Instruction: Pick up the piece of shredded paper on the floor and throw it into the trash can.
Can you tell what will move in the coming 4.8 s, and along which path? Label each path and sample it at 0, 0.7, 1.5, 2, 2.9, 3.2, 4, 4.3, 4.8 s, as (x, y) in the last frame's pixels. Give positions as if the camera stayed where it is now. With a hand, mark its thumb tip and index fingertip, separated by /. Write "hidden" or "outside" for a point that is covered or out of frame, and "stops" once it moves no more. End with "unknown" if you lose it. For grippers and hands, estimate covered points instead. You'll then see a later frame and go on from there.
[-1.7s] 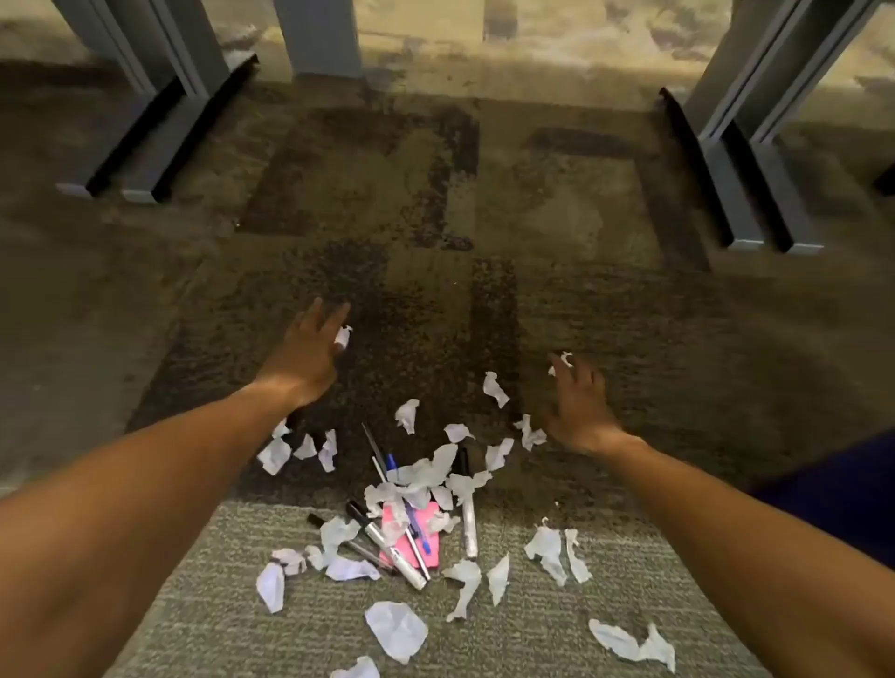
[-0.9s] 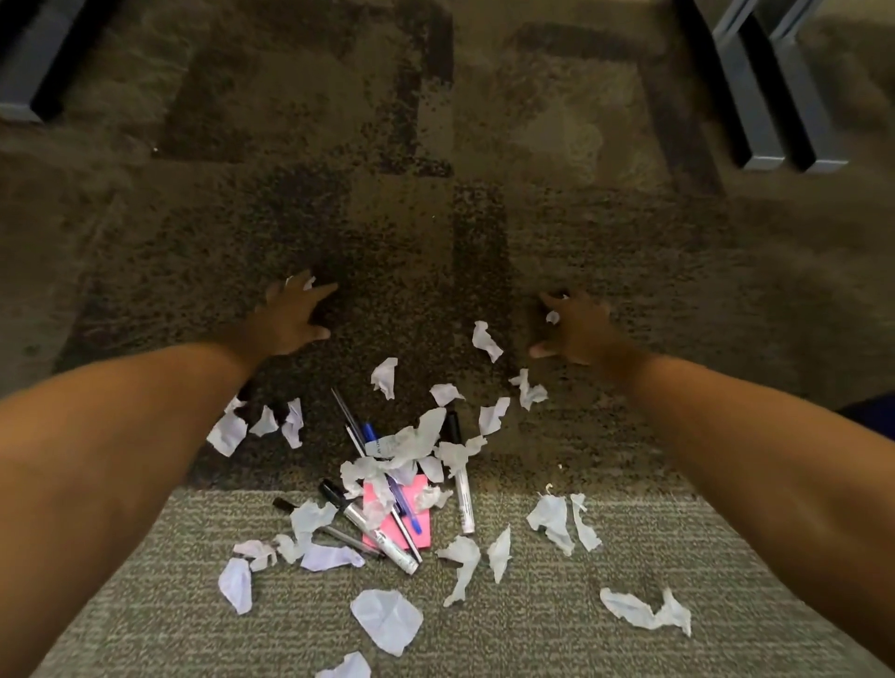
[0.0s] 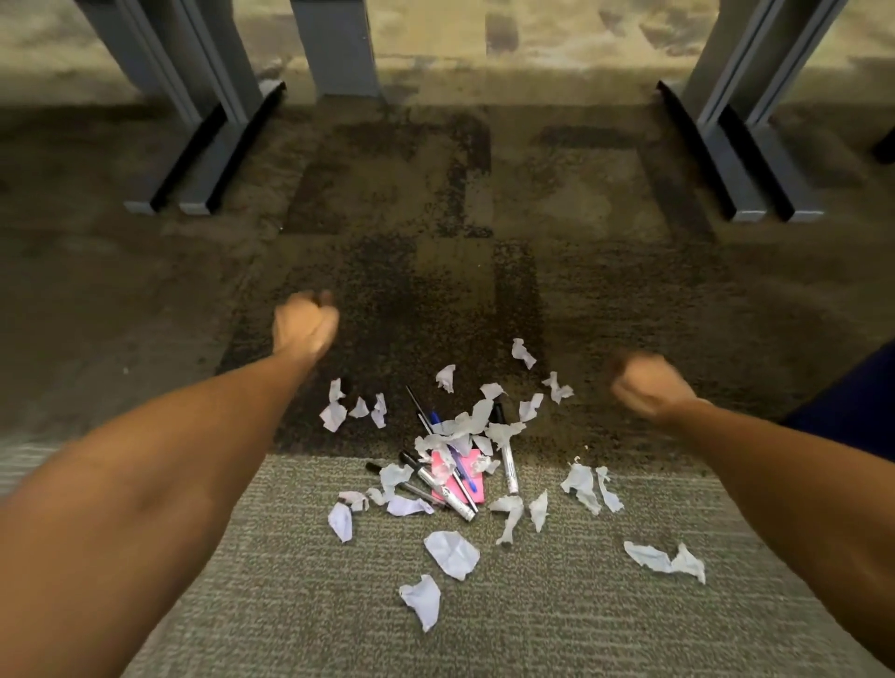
crumpled white paper scrap: (580, 484) (574, 493) (569, 460) hidden hidden hidden hidden hidden hidden
left hand: (321, 294)/(320, 314) (351, 419)/(322, 413) (333, 415)/(323, 413) (335, 386)/(326, 398) (355, 392)/(341, 374) (343, 393)/(338, 390) (370, 377)/(349, 390) (367, 415)/(362, 393) (367, 411)/(359, 411)
right hand: (618, 379)/(618, 380) (573, 508)/(556, 452) (570, 453)/(566, 465) (587, 399)/(590, 407) (550, 397)/(548, 385) (567, 408)/(551, 388) (521, 364)/(551, 378) (523, 395)/(532, 387) (530, 416)/(529, 407)

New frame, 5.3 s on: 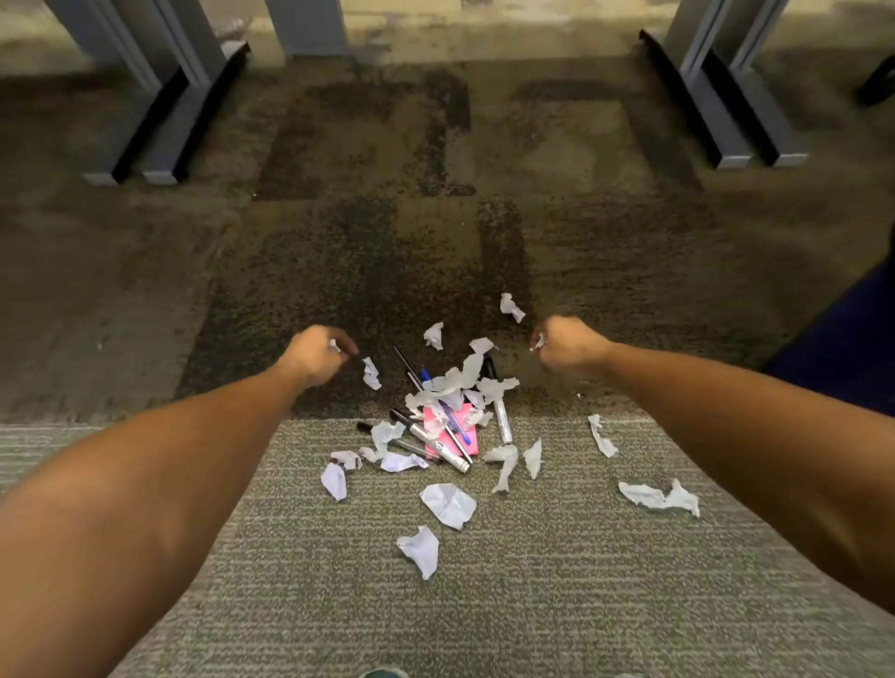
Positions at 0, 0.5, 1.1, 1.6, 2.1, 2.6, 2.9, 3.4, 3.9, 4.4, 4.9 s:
oval white paper scrap: (333, 481) (333, 481) (337, 486) (321, 461) hidden hidden hidden hidden hidden hidden hidden
long white paper scrap: (468, 370) (468, 370) (465, 373) (477, 354) (524, 340) hidden hidden hidden hidden hidden hidden
left hand: (345, 356)/(353, 358) (347, 426)/(325, 424) (353, 483)/(312, 483) (327, 454)/(322, 466) (342, 368)/(351, 368) (356, 340)/(355, 356) (370, 359)/(372, 364) (378, 362)/(365, 365) (365, 348)/(357, 344) (402, 324)/(385, 335) (418, 334)/(409, 334)
right hand: (549, 352)/(537, 352) (492, 361)/(504, 356) (462, 393)/(465, 350) (479, 355)/(499, 365) (528, 325)/(506, 322) (521, 307)/(518, 302) (508, 322)/(518, 304) (511, 320)/(517, 310) (528, 330)/(522, 336) (504, 328)/(538, 350) (515, 361)/(507, 365)

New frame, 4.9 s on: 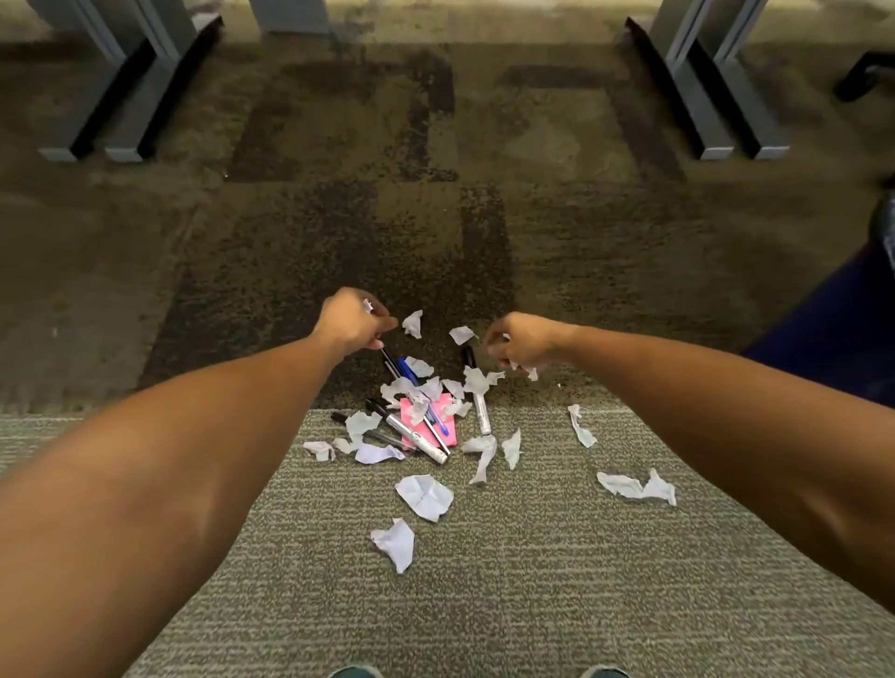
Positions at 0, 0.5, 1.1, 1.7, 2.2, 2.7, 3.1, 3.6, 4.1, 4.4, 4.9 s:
small white paper scrap: (461, 334) (461, 334) (461, 334) (461, 334) (461, 334) (459, 333) (467, 317) (494, 314) hidden hidden hidden
crumpled white paper scrap: (480, 380) (476, 377) (500, 350) (486, 307) hidden hidden hidden hidden hidden hidden hidden
left hand: (395, 320)/(385, 320) (426, 329)/(401, 311) (412, 311)/(408, 330) (394, 320)/(385, 322) (393, 383)/(376, 378) (393, 391)/(389, 382) (378, 375)/(372, 376) (360, 353)/(380, 351) (358, 390)/(349, 379) (362, 405)/(363, 396) (368, 445)/(362, 414)
right hand: (494, 349)/(487, 353) (463, 381)/(485, 370) (485, 354)/(504, 371) (456, 304)/(480, 318) (474, 324)/(470, 329) (452, 348)/(463, 328) (465, 323)/(474, 326) (493, 328)/(487, 316) (475, 389)/(481, 360) (481, 442)/(469, 404) (479, 468)/(466, 441)

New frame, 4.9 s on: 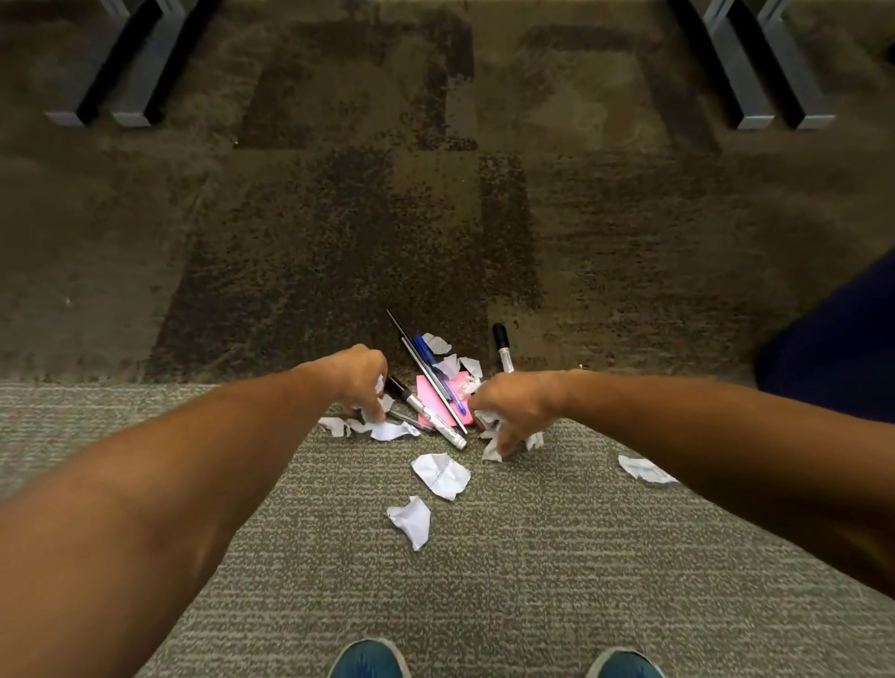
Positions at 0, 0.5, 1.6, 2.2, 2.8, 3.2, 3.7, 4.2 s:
curved white paper strip: (492, 442) (498, 388) hidden hidden hidden hidden hidden hidden
left hand: (384, 421)/(378, 390) (392, 373)/(394, 367) outside/(892, 131) outside outside outside (553, 227)/(532, 261) (377, 373)/(369, 387)
right hand: (497, 448)/(484, 420) (503, 395)/(497, 397) outside outside outside outside (689, 300)/(679, 297) (644, 452)/(630, 415)

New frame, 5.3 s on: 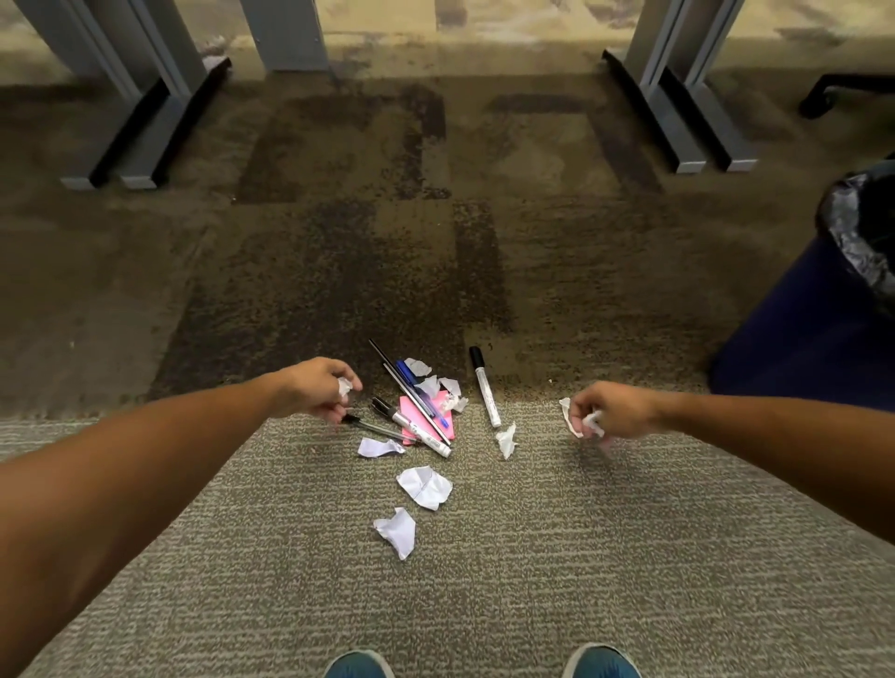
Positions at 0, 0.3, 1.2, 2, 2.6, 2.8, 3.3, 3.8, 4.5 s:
left hand: (331, 395)/(355, 391) (359, 367)/(364, 363) (426, 373)/(422, 357) (408, 341)/(412, 346) (435, 335)/(425, 340) (436, 365)/(426, 358) (448, 394)/(437, 376) (441, 385)/(434, 375) (402, 356)/(423, 361)
right hand: (601, 422)/(588, 434) (588, 388)/(586, 398) (566, 441)/(551, 410) (564, 430)/(554, 434) (517, 382)/(538, 389) (510, 393)/(530, 394) (505, 455)/(497, 427) (508, 432)/(496, 429) (508, 378)/(501, 385)

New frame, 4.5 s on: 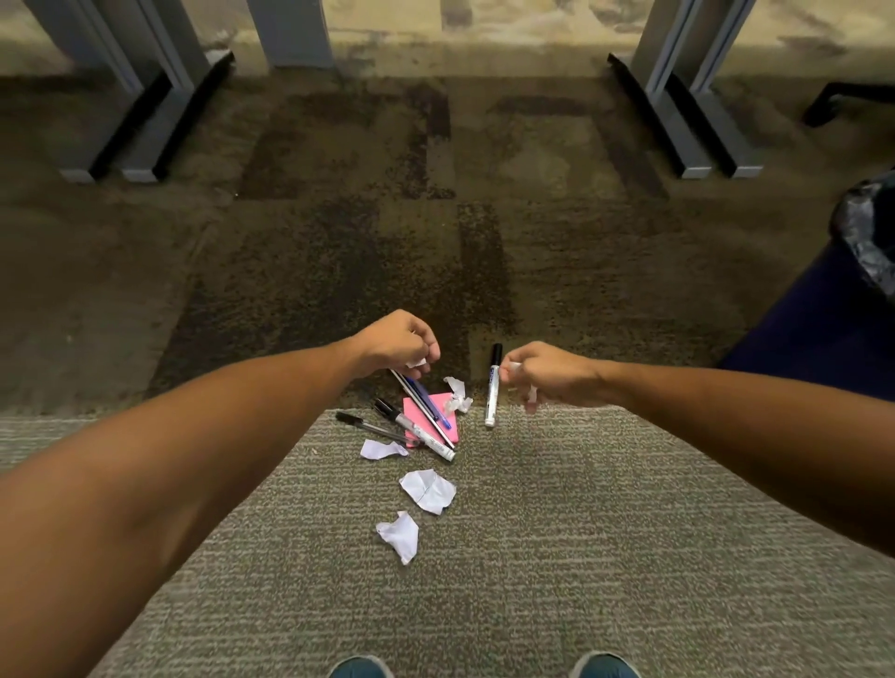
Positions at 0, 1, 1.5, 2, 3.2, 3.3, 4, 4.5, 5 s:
crumpled white paper scrap: (457, 396) (459, 397) (462, 399) (461, 403) (477, 412) (482, 414) hidden hidden hidden
left hand: (408, 356)/(430, 362) (380, 464)/(383, 442) (378, 443)/(370, 446) (392, 435)/(390, 425) (373, 446)/(389, 445) (374, 445)/(395, 448) (402, 529)/(426, 514) (397, 535)/(419, 533) (405, 521)/(417, 517)
right hand: (515, 381)/(509, 388) (447, 386)/(453, 374) (458, 386)/(459, 382) (492, 365)/(469, 373) (483, 409)/(475, 418) (482, 408)/(477, 426) (452, 477)/(445, 468) (456, 496)/(441, 492) (457, 471)/(446, 474)

